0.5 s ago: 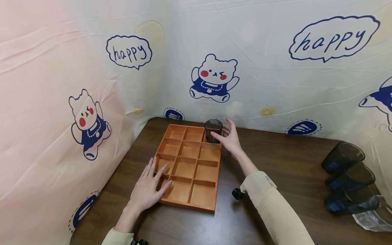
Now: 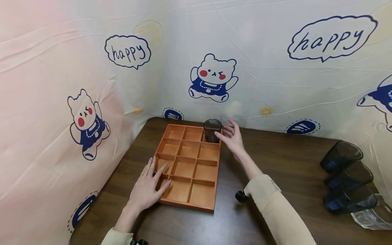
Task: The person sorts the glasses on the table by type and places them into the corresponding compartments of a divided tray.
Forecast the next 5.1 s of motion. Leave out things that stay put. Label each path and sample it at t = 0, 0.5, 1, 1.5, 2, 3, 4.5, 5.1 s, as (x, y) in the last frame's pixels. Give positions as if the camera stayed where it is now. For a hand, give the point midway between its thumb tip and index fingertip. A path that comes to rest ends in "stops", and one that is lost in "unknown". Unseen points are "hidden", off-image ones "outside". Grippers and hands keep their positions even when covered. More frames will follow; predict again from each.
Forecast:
right hand: (218, 126) (225, 128) (232, 130) (241, 135) (251, 142) (269, 153) (285, 167) (297, 170)

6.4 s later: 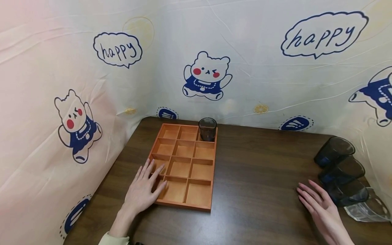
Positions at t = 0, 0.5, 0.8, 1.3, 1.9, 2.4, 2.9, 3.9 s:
dark smoky tumbler glass: (344, 193) (344, 193) (344, 193) (344, 193) (344, 193) (341, 192) (338, 191) (336, 190)
right hand: (303, 188) (310, 198) (325, 208) unknown

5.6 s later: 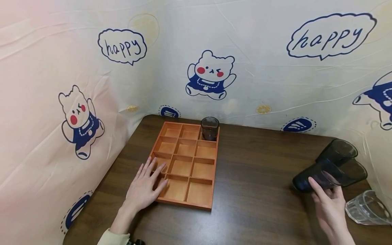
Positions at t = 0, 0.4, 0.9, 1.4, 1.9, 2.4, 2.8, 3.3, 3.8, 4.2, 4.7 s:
dark smoky tumbler glass: (317, 176) (308, 170) (296, 164) (285, 159) (274, 154) (266, 151) (261, 149) (253, 147) (244, 145) (240, 143) (234, 141)
right hand: (312, 177) (301, 172) (291, 164) (279, 158) (268, 152) (260, 149) (254, 147) (246, 145) (237, 144) (232, 142) (226, 139)

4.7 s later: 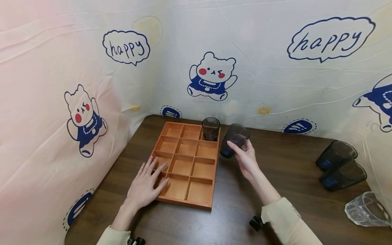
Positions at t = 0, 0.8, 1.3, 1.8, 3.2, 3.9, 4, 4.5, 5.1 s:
dark smoky tumbler glass: (235, 141) (223, 139) (219, 140) (216, 140) (210, 143) (209, 144) stops
right hand: (227, 139) (216, 137) (211, 137) (209, 137) (202, 142) (201, 143) stops

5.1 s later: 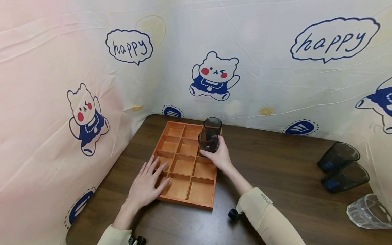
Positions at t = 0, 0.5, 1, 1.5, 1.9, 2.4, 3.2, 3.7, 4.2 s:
right hand: (201, 144) (201, 145) (201, 145) (201, 144) (202, 144) (205, 145) (224, 145) (241, 144) (249, 145)

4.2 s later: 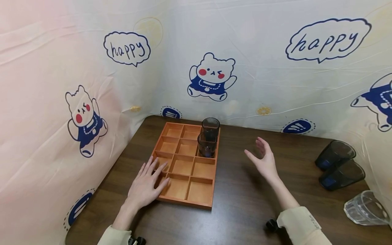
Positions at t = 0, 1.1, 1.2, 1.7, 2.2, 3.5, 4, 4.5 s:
right hand: (247, 144) (273, 149) (275, 150) (282, 153) (291, 157) (313, 175) (319, 182) (333, 187)

